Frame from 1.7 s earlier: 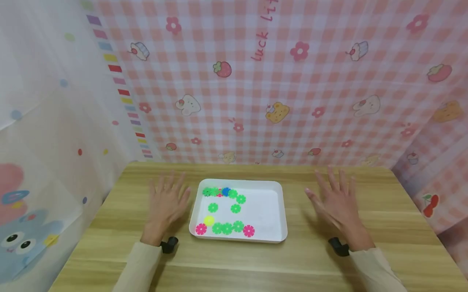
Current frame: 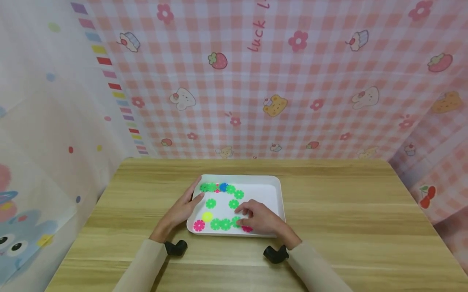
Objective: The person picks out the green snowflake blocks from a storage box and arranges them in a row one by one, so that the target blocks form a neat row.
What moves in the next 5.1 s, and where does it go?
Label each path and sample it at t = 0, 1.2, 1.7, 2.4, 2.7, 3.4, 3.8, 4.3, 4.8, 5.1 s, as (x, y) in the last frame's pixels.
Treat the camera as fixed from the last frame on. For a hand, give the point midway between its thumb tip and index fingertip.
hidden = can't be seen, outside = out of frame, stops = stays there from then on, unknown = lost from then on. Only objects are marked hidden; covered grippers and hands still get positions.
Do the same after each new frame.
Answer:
green snowflake block: (235, 221) (239, 217) (241, 215) (283, 188) (293, 192) (295, 218) stops
right hand: (236, 216) (236, 216) (240, 210) (279, 184) (289, 188) (290, 213) (290, 216) (291, 211) (254, 205) (235, 211)

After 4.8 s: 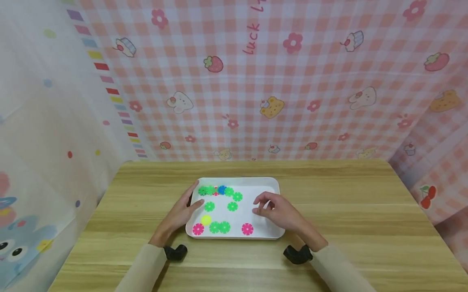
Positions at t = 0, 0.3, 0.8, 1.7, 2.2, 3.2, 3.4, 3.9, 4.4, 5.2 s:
green snowflake block: (224, 227) (224, 227) (224, 227) (225, 227) (226, 221) (266, 203) (281, 203) (304, 212) (307, 222) (306, 222)
right hand: (252, 207) (233, 213) (223, 219) (224, 223) (226, 218) (264, 198) (278, 198) (300, 206) (302, 214) (302, 213)

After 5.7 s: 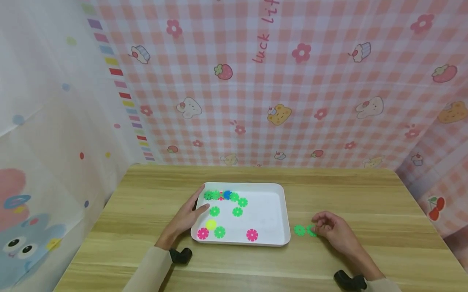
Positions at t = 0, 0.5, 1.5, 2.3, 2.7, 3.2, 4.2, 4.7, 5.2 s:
green snowflake block: (219, 232) (219, 232) (219, 232) (219, 232) (219, 232) (219, 232) (221, 232) (245, 219) (294, 211)
right hand: (308, 221) (307, 215) (240, 215) (220, 223) (220, 226) (219, 228) (223, 226) (244, 214) (290, 207)

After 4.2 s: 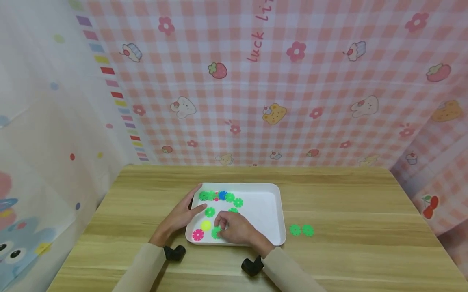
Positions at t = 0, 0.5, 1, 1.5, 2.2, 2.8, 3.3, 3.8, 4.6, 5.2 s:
green snowflake block: (216, 233) (240, 220) (289, 211) (319, 222) (321, 230) stops
right hand: (218, 227) (240, 215) (286, 207) (313, 215) (316, 222) (313, 219) (272, 197) (242, 196) (239, 201) (245, 194)

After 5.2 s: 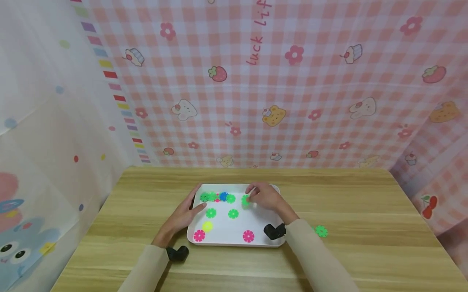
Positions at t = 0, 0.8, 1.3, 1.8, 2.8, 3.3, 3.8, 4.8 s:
green snowflake block: (246, 200) (289, 193) (330, 215) (334, 230) stops
right hand: (246, 195) (289, 189) (326, 209) (329, 223) (326, 223) (313, 204) (276, 194) (232, 207)

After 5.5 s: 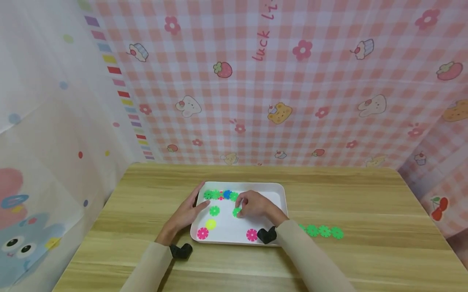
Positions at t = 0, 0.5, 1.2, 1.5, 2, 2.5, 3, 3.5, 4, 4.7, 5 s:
green snowflake block: (237, 212) (239, 209) (252, 199) (265, 195) (300, 197) (335, 210) (351, 229) (350, 233) stops
right hand: (236, 209) (238, 206) (250, 196) (264, 192) (297, 194) (330, 203) (344, 223) (342, 227) (341, 227) (317, 199) (293, 191)

